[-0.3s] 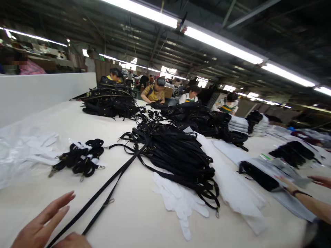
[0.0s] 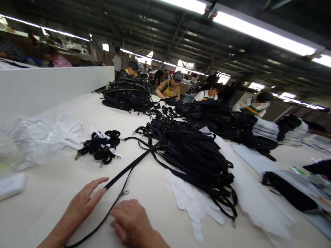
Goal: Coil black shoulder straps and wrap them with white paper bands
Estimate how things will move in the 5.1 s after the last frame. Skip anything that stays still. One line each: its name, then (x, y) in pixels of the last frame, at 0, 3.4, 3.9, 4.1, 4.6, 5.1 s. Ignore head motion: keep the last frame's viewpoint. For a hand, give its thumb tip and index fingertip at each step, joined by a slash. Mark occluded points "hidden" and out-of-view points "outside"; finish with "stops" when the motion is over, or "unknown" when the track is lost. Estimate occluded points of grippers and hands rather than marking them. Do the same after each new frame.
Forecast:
black shoulder strap with metal clasps: (116, 179) (118, 202) (115, 198) (116, 195) (120, 193) (127, 188)
right hand: (111, 226)/(109, 214) (154, 188)/(151, 180) outside (132, 235)/(120, 227) (134, 217)/(123, 215) (156, 195)/(143, 185)

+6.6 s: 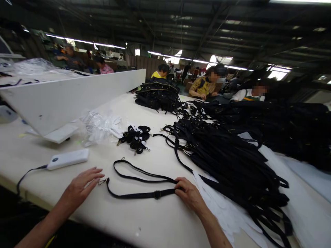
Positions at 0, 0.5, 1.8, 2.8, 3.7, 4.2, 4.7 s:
black shoulder strap with metal clasps: (145, 186) (149, 188) (143, 190) (142, 191) (145, 193) (145, 193) (137, 190)
left hand: (99, 183)/(103, 177) (123, 192)/(126, 193) (130, 184)/(132, 186) (122, 191)/(124, 189) (131, 192)/(132, 192) (134, 185)/(139, 182) (115, 180)/(120, 178)
right hand: (178, 191)/(176, 191) (180, 194)/(177, 193) (162, 194)/(158, 191) (161, 197)/(157, 195) (160, 200)/(157, 196) (160, 202)/(156, 200) (161, 199)/(158, 198)

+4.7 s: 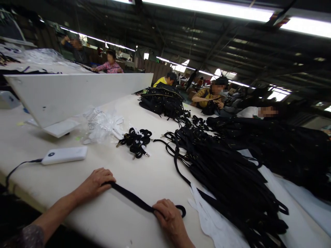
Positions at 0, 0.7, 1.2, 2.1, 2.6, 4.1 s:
black shoulder strap with metal clasps: (132, 197) (142, 205) (149, 214) (144, 215) (146, 217) (133, 214)
left hand: (111, 183)/(116, 181) (133, 197)/(137, 198) (137, 211)/(143, 212) (134, 214)/(137, 218) (138, 218)/(139, 220) (126, 204)/(130, 207)
right hand: (157, 210)/(153, 209) (157, 211)/(153, 208) (163, 220)/(162, 222) (156, 220)/(151, 215) (146, 234)/(152, 204) (147, 219)/(147, 217)

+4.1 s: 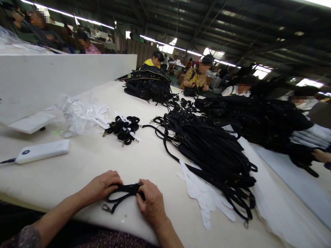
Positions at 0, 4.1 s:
black shoulder strap with metal clasps: (126, 192) (155, 192)
left hand: (118, 185)/(123, 187) (146, 194)/(151, 188)
right hand: (139, 194)/(139, 192) (163, 175)/(157, 175)

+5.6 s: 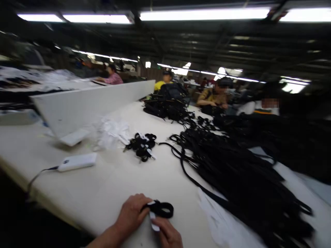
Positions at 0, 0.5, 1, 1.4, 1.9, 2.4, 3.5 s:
black shoulder strap with metal clasps: (157, 208) (153, 207) (151, 207) (150, 207) (149, 207) stops
white paper band: (153, 216) (153, 205) (152, 208) (151, 208) (151, 207) (151, 209) (149, 206)
left hand: (149, 208)/(154, 205) (146, 210)/(149, 199) (146, 210)/(149, 200) (146, 210)/(149, 198) (145, 210)/(149, 199) (145, 210)/(147, 201) (146, 210)/(147, 201)
right hand: (159, 233)/(151, 226) (156, 209)/(153, 205) (155, 210)/(153, 210) (154, 207)/(152, 211) (153, 208)/(152, 210) (153, 209)/(151, 210) (155, 203)/(148, 199)

